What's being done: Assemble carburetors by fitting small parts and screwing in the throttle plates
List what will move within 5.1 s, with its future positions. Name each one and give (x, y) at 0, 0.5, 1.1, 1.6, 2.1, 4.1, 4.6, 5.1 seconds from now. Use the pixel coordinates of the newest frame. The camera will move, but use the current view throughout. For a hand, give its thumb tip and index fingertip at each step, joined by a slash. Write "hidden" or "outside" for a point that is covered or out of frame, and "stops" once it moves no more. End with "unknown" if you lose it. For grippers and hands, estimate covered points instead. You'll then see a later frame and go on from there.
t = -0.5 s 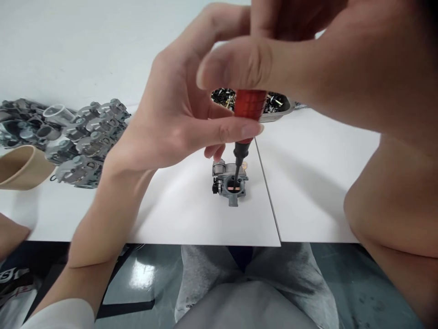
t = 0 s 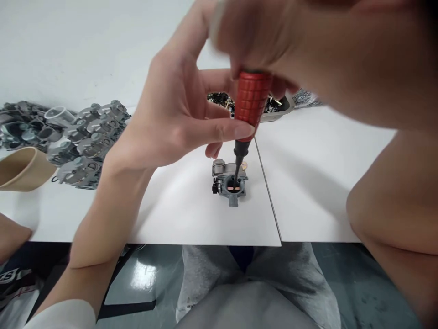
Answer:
red-handled screwdriver: (246, 123) (234, 135) (241, 132) (247, 141) (238, 136) hidden hidden (154, 85)
gray carburetor with throttle plate: (230, 182) (230, 182) (230, 182) (231, 183) (230, 181) (408, 119) outside outside
left hand: (257, 135)/(274, 48) (273, 126)/(281, 96) (282, 125)/(255, 102) unknown

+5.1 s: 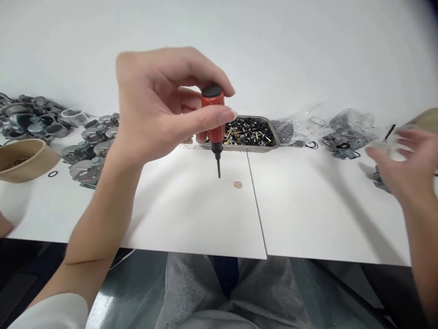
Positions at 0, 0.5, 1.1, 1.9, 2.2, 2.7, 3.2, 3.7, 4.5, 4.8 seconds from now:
red-handled screwdriver: (216, 134) (245, 148) (242, 162) (246, 158) (248, 158) (249, 159) (246, 160) (233, 163) (150, 124) (154, 129)
gray carburetor body: (86, 174) (86, 174) (103, 172) (146, 176) (218, 188) (231, 203) stops
left hand: (237, 112)/(232, 95) (254, 157)/(254, 152) (108, 143)/(88, 134) (153, 173)/(143, 163) (217, 182)/(214, 171) (222, 201)/(232, 185) (213, 184)/(229, 163) (231, 161)/(229, 158) (140, 113)/(141, 121) (149, 118)/(148, 124)

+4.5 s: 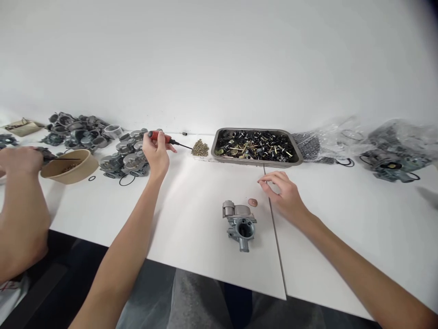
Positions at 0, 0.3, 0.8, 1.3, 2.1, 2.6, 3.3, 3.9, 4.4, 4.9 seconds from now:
red-handled screwdriver: (168, 141) (172, 145) (170, 142) (184, 145) (217, 168) (222, 172) (226, 177) (227, 181) stops
tiny brass screw: hidden hidden hidden (219, 160) (241, 186) (249, 190) (253, 185) stops
left hand: (161, 131)/(161, 137) (168, 135)/(167, 140) (164, 132)/(163, 137) (169, 131)/(173, 140) (207, 152)/(208, 161) (218, 161)/(213, 165) (219, 175)/(215, 174) (212, 165)/(211, 169) (212, 167)/(213, 170) (215, 168)/(214, 172)
right hand: (260, 184)/(259, 187) (256, 188)/(254, 191) (255, 189)/(254, 192) (249, 203)/(250, 198) (253, 202)/(250, 202) (254, 195)/(249, 193) (258, 146)/(253, 144) (237, 152)/(233, 152) (239, 152)/(237, 151) (240, 150)/(237, 148)

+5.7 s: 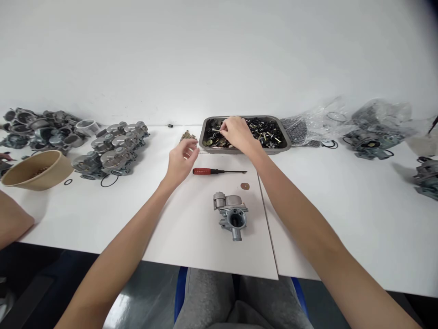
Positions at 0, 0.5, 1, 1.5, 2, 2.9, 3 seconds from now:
brass throttle shaft: (216, 131) (191, 147) (187, 149) (195, 150) (202, 152) (196, 193) (197, 210)
black throttle lever: hidden hidden hidden (209, 156) (204, 155) (186, 178) (187, 199)
left hand: (198, 149)/(199, 144) (192, 142)/(186, 142) (185, 139)/(180, 140) (191, 140)/(186, 141) (203, 147)/(197, 148) (194, 183)/(191, 179) (193, 200)/(189, 199)
right hand: (223, 131)/(221, 135) (193, 149)/(193, 152) (225, 136)/(222, 133) (213, 157)/(213, 154) (209, 155)/(208, 154) (224, 190)/(214, 196) (225, 188)/(217, 196)

